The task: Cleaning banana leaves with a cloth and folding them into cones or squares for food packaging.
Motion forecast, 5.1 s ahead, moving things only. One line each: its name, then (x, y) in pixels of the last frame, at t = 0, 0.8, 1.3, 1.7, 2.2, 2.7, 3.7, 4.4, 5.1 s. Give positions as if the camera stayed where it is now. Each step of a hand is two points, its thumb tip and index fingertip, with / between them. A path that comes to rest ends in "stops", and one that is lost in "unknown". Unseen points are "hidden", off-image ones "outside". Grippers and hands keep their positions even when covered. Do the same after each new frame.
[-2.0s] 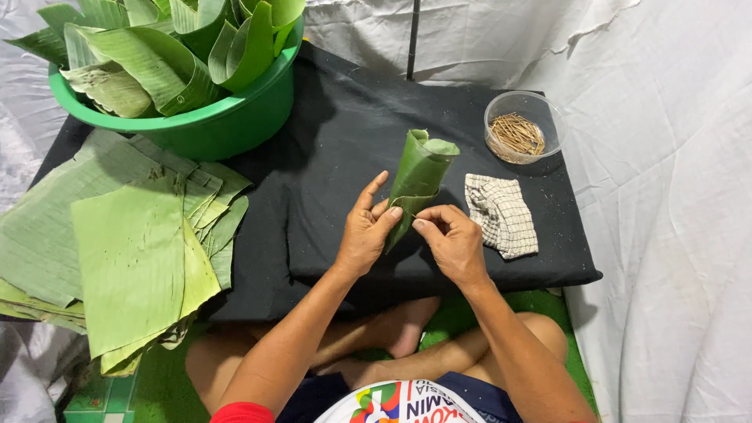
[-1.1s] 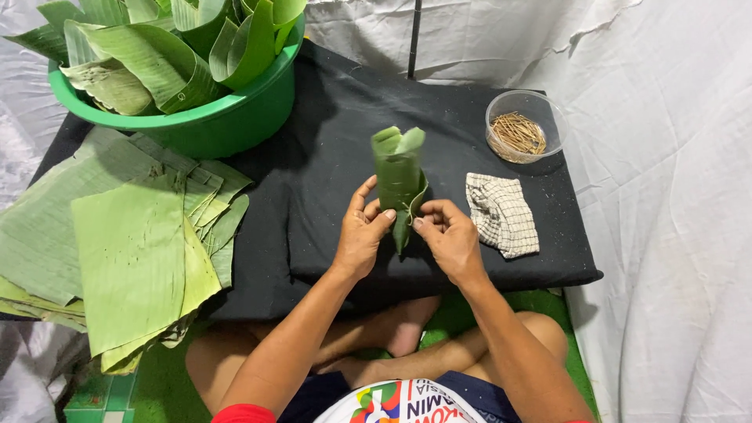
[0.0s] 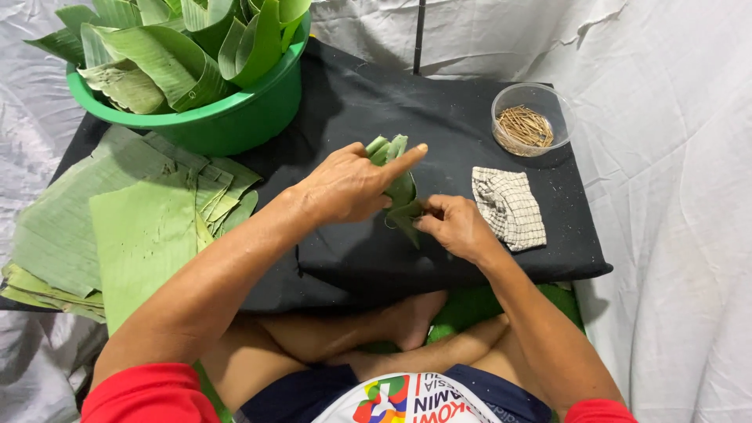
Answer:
rolled banana leaf cone: (399, 188) (389, 203) (386, 199) (386, 198) (387, 204) (397, 211) (407, 215) (391, 212) (412, 175)
left hand: (383, 201)/(418, 147) (391, 214)/(408, 143) (389, 209)/(390, 140) (395, 208)/(389, 142) (390, 213)/(390, 148) (390, 223)/(397, 152) (394, 224)/(405, 144) (382, 209)/(391, 150) (391, 178)/(346, 147)
right hand: (421, 227)/(421, 221) (420, 229)/(412, 207) (423, 219)/(416, 212) (421, 213)/(416, 211) (419, 221)/(412, 217) (429, 217)/(419, 208) (423, 213)/(427, 211) (417, 235)/(412, 210) (426, 214)/(436, 194)

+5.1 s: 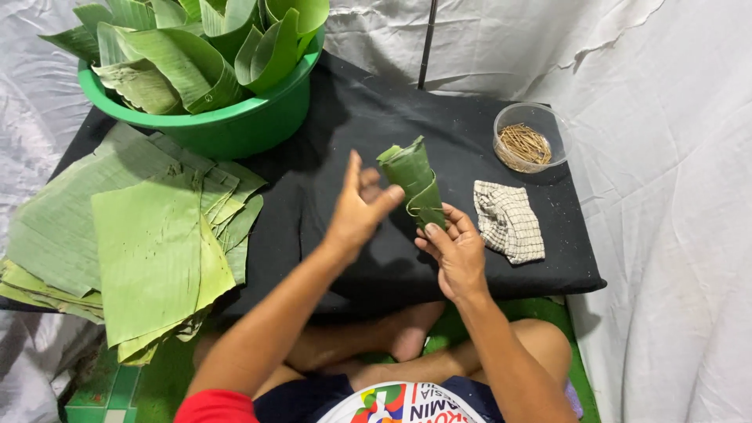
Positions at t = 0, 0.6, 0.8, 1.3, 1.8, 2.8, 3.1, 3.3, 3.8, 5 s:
rolled banana leaf cone: (417, 188) (406, 194) (400, 194) (408, 199) (414, 208) (407, 199) (406, 204) (402, 203) (409, 206) (409, 196)
left hand: (400, 190)/(355, 158) (402, 209)/(396, 184) (411, 226)/(401, 190) (415, 237)/(406, 190) (403, 245)/(401, 193) (396, 200)/(381, 185) (392, 198)/(389, 186) (407, 212)/(389, 182) (413, 220)/(405, 188) (396, 207)/(385, 183)
right hand: (430, 227)/(439, 208) (414, 222)/(417, 204) (406, 224)/(414, 209) (432, 204)/(435, 189) (457, 182)/(456, 168) (410, 216)/(423, 189) (411, 211)/(423, 186) (416, 212)/(425, 187) (418, 205)/(431, 191) (420, 211)/(431, 192)

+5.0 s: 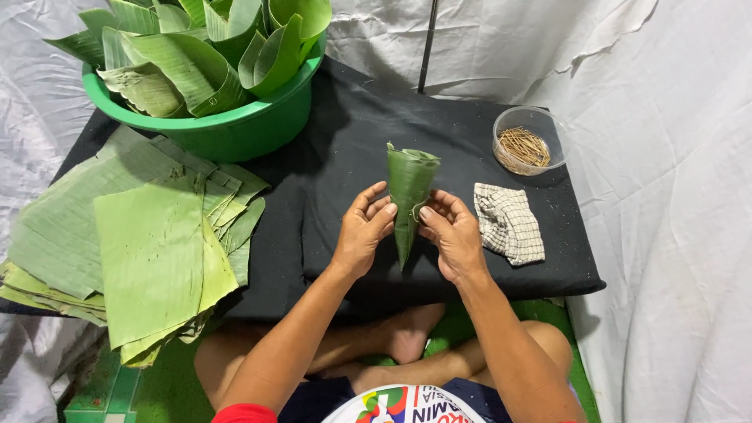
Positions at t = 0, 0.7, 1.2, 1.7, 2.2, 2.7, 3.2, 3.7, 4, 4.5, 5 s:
rolled banana leaf cone: (409, 195) (408, 196) (412, 188) (417, 223) (410, 222) (411, 200) (338, 172) (116, 89) outside (74, 46) (80, 80)
left hand: (396, 206)/(385, 183) (397, 209)/(395, 190) (398, 206)/(395, 183) (395, 221)/(396, 193) (396, 224)/(395, 208) (388, 220)/(387, 192) (331, 206)/(319, 172) (156, 142)/(114, 94) (53, 70)/outside (105, 80)/(43, 29) (127, 90)/(56, 25)
right hand: (420, 211)/(431, 192) (422, 214)/(430, 198) (420, 211)/(429, 191) (424, 222)/(437, 204) (420, 230)/(427, 217) (409, 224)/(418, 201) (355, 201)/(360, 180) (190, 120)/(190, 89) (79, 54)/(58, 15) (133, 58)/(134, 37) (165, 76)/(159, 55)

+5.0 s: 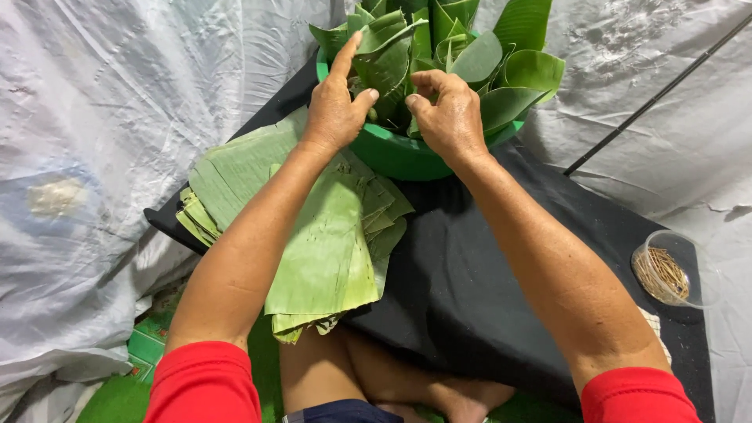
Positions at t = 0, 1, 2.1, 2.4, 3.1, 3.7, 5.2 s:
light green banana leaf sheet: (321, 247) (321, 247) (306, 240) (307, 243) (320, 241) (363, 227) (475, 259)
left hand: (368, 98)/(357, 33) (339, 97)/(336, 62) (288, 180)/(262, 161) (297, 199)/(269, 178) (293, 177)/(273, 155) (326, 202)/(299, 163) (396, 235)/(418, 198)
right hand: (415, 102)/(416, 83) (402, 152)/(398, 135) (358, 261)/(364, 243) (343, 263)/(355, 242) (364, 267)/(363, 240) (427, 224)/(437, 210) (520, 280)/(540, 247)

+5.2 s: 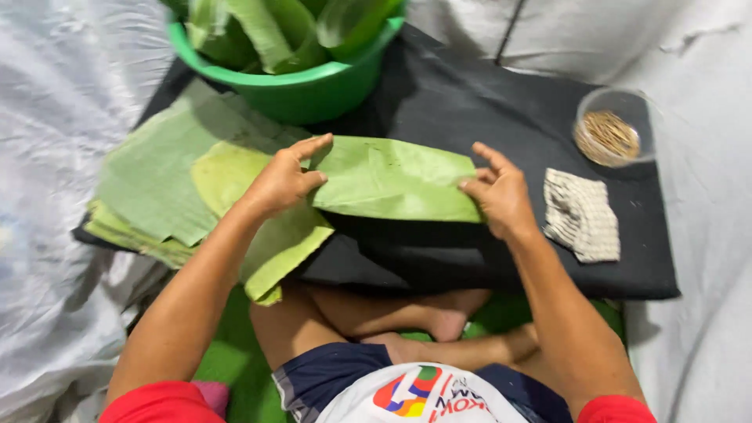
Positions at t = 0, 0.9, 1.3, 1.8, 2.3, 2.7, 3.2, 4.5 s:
light green banana leaf sheet: (396, 180) (458, 211) (478, 201) (480, 203) (475, 206) (486, 205) (475, 204) (487, 203)
white checkered cloth: (582, 215) (582, 215) (574, 204) (602, 192) (497, 176) (486, 186) (538, 191) (495, 212)
left hand: (323, 182)/(334, 137) (407, 192)/(398, 168) (418, 190)/(418, 160) (438, 220)/(435, 188) (450, 221)/(438, 192) (437, 210)/(426, 183) (435, 213)/(424, 184) (423, 237)/(428, 183)
right hand: (464, 188)/(478, 149) (520, 233)/(521, 208) (564, 217)/(585, 190) (603, 196)/(612, 189) (499, 178)/(502, 172) (456, 187)/(463, 167) (516, 184)/(520, 166) (479, 208)/(475, 192)

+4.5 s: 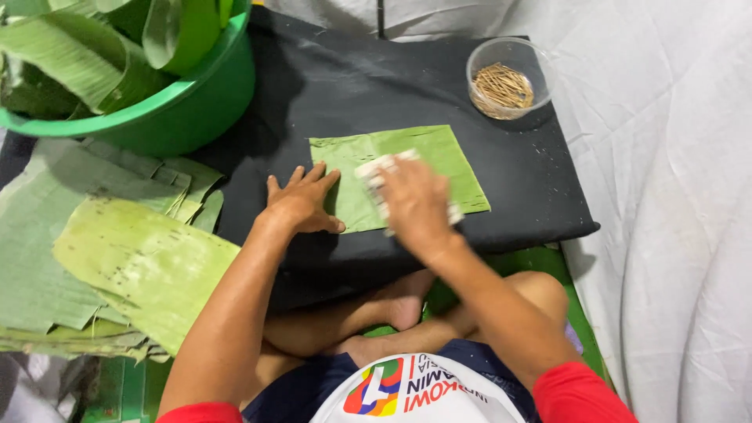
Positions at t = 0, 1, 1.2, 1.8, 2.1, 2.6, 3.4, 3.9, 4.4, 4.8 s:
light green banana leaf sheet: (397, 179) (393, 179) (394, 178) (387, 182) (398, 175) (386, 182) (385, 181) (394, 186) (400, 180) (375, 115)
white checkered cloth: (402, 188) (395, 196) (363, 198) (459, 172) (364, 184) (446, 159) (419, 138) (502, 177) (501, 168) (501, 168)
left hand: (340, 230)/(335, 173) (341, 231)/(329, 171) (338, 232)/(324, 171) (341, 233)/(325, 172) (343, 230)/(325, 169) (343, 232)/(327, 171) (341, 233)/(324, 170) (330, 183)/(325, 164) (331, 166)/(333, 134) (288, 91)/(290, 88)
right hand: (385, 187)/(378, 172) (390, 192)/(386, 182) (347, 215)/(349, 191) (460, 170)/(461, 155) (349, 209)/(350, 185) (439, 166)/(438, 154) (414, 145)/(415, 130) (474, 157)/(468, 140) (432, 156)/(423, 128) (447, 75)/(444, 78)

